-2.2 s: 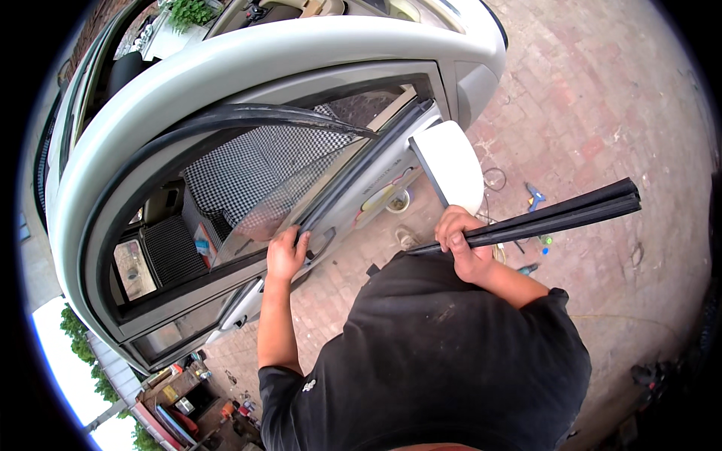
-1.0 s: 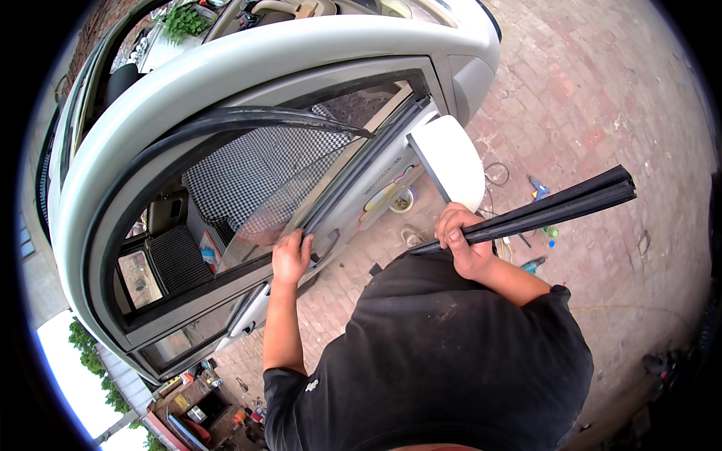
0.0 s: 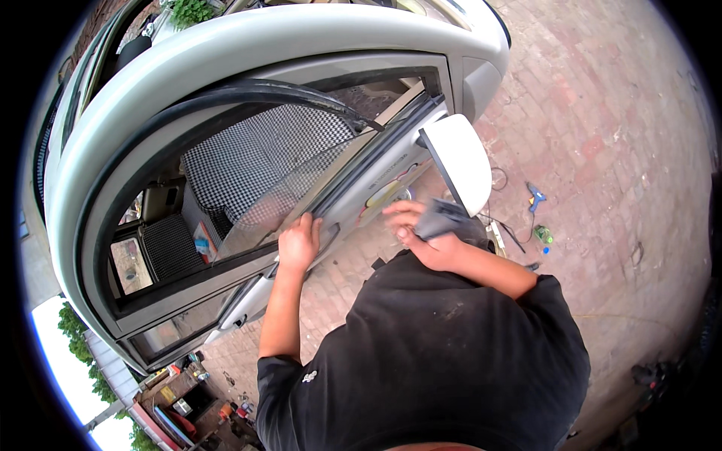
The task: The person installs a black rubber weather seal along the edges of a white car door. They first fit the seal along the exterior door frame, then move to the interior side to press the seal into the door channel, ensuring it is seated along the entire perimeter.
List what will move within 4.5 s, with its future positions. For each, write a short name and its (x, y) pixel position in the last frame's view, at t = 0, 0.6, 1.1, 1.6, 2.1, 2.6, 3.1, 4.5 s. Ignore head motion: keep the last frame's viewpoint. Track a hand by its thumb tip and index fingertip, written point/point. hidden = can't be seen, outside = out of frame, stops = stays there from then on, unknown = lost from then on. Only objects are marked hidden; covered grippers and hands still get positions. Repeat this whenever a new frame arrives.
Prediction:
black rubber seal strip: (449, 223) (372, 172) (369, 188) (374, 172) (370, 174) (386, 157) (401, 131) (421, 115)
left hand: (318, 220)/(310, 224) (313, 226)/(305, 217) (313, 233)/(308, 225) (316, 229)/(311, 217) (312, 231)/(310, 218) (322, 223)/(319, 209) (315, 243)/(293, 241) (281, 237)/(290, 233)
right hand: (402, 233)/(394, 219) (388, 170)/(394, 133) (385, 178)/(394, 141) (381, 169)/(392, 133) (380, 170)/(395, 135) (400, 171)/(402, 128) (398, 143)/(406, 112) (409, 117)/(417, 90)

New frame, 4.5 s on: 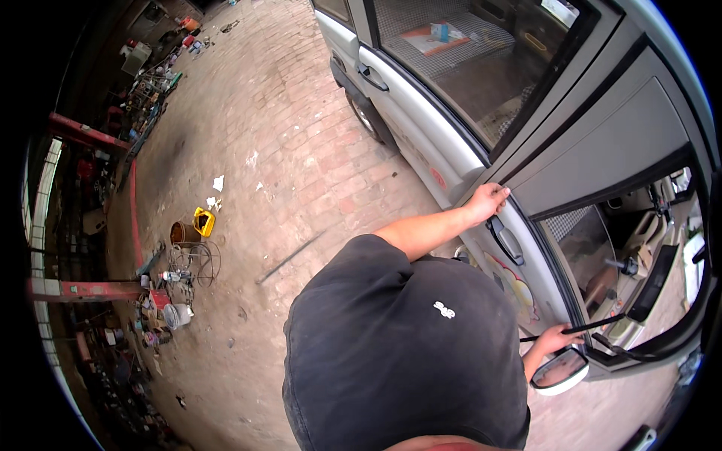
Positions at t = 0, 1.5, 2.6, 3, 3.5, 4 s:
black rubber seal strip: (570, 330) (569, 335) (587, 338) (562, 326) (557, 329) (545, 319)
left hand: (508, 188)/(507, 197) (503, 195)/(503, 198) (522, 199)/(521, 206) (508, 192)/(506, 198) (504, 186)/(501, 188) (507, 193)/(504, 198)
right hand: (571, 323)/(585, 330) (568, 328)/(585, 332) (575, 331)/(588, 340) (560, 318)/(572, 326) (568, 323)/(565, 320) (573, 314)/(563, 317)

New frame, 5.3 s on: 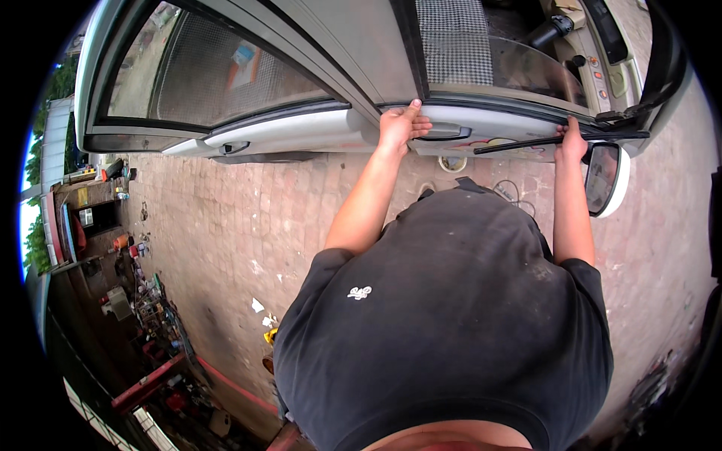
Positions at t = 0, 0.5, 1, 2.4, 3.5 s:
black rubber seal strip: (558, 140) (566, 144) (565, 143) (553, 143) (517, 208)
left hand: (417, 99)/(421, 113) (381, 99)/(383, 106) (391, 101)/(391, 107) (392, 108)/(383, 115) (585, 136)/(599, 131)
right hand: (568, 115)/(568, 123) (574, 116)/(573, 126) (581, 117)/(575, 124) (572, 120)/(567, 127) (520, 189)/(518, 187)

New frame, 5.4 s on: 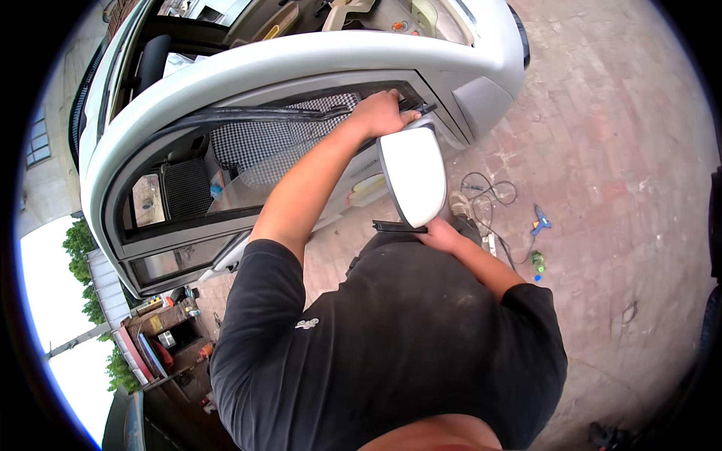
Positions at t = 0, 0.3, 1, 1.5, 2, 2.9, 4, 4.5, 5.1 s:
black rubber seal strip: (412, 229) (427, 233) (489, 275) (597, 156) (622, 68) outside outside outside outside
left hand: (416, 116)/(391, 106) (415, 116)/(407, 99) (404, 114)/(391, 95) (413, 142)/(381, 138) (544, 20)/(528, 25) outside outside outside outside
right hand: (417, 235)/(410, 224) (431, 239)/(429, 232) (499, 250)/(502, 253) (585, 143)/(582, 151) (615, 59)/(613, 68) outside outside outside outside

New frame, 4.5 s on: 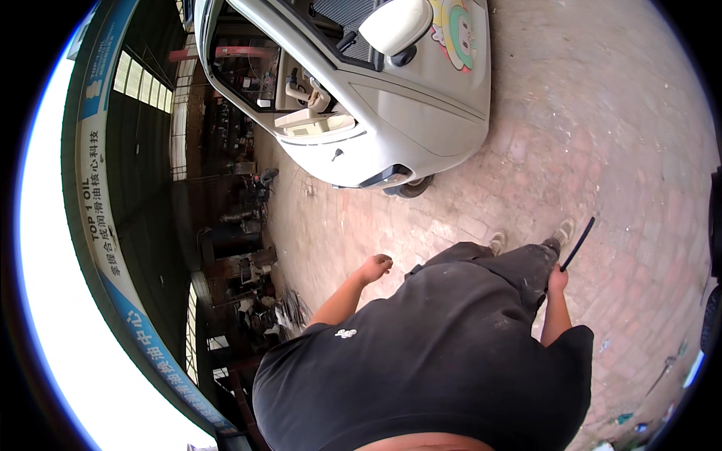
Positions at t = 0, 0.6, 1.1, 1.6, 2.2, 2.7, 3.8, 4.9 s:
black rubber seal strip: (565, 265) (579, 257) (626, 216) (652, 169) (657, 113) (597, 61) (373, 262) (344, 193)
left hand: (391, 262)/(391, 262) (406, 268)/(406, 271) (454, 183)/(451, 188) (494, 101)/(492, 106) (544, 162)/(541, 173) (557, 257)/(557, 261) (473, 338)/(479, 336) (336, 262)/(340, 263)
right hand: (557, 260)/(552, 267) (571, 256)/(571, 263) (617, 216)/(615, 224) (641, 167)/(639, 175) (655, 119)/(657, 123) (594, 64)/(598, 69) (372, 266)/(383, 263) (340, 194)/(349, 200)

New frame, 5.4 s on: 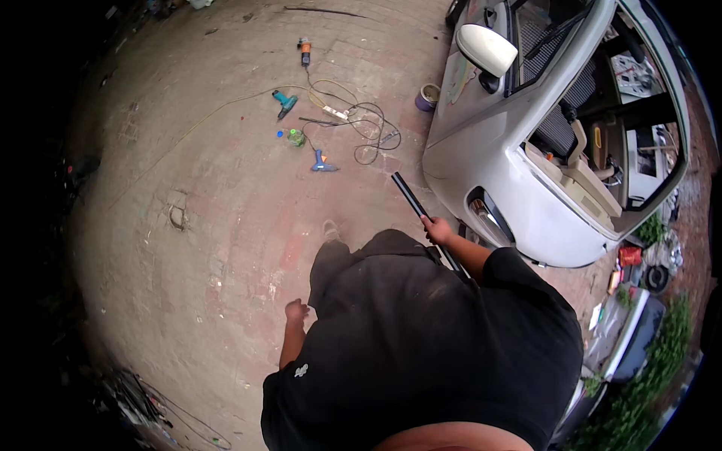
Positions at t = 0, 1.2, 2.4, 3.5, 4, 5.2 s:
black rubber seal strip: (429, 223) (417, 98) outside outside outside outside
white car door with side mirror: (496, 62) (496, 62) (498, 74) (503, 80) (502, 71) (416, 52)
left hand: (301, 298)/(302, 301) (341, 36)/(338, 42) outside outside outside outside
right hand: (421, 216)/(426, 230) (414, 102)/(417, 104) (476, 30)/(477, 40) (480, 36)/(477, 45) (480, 27)/(481, 39) (373, 0)/(372, 10)

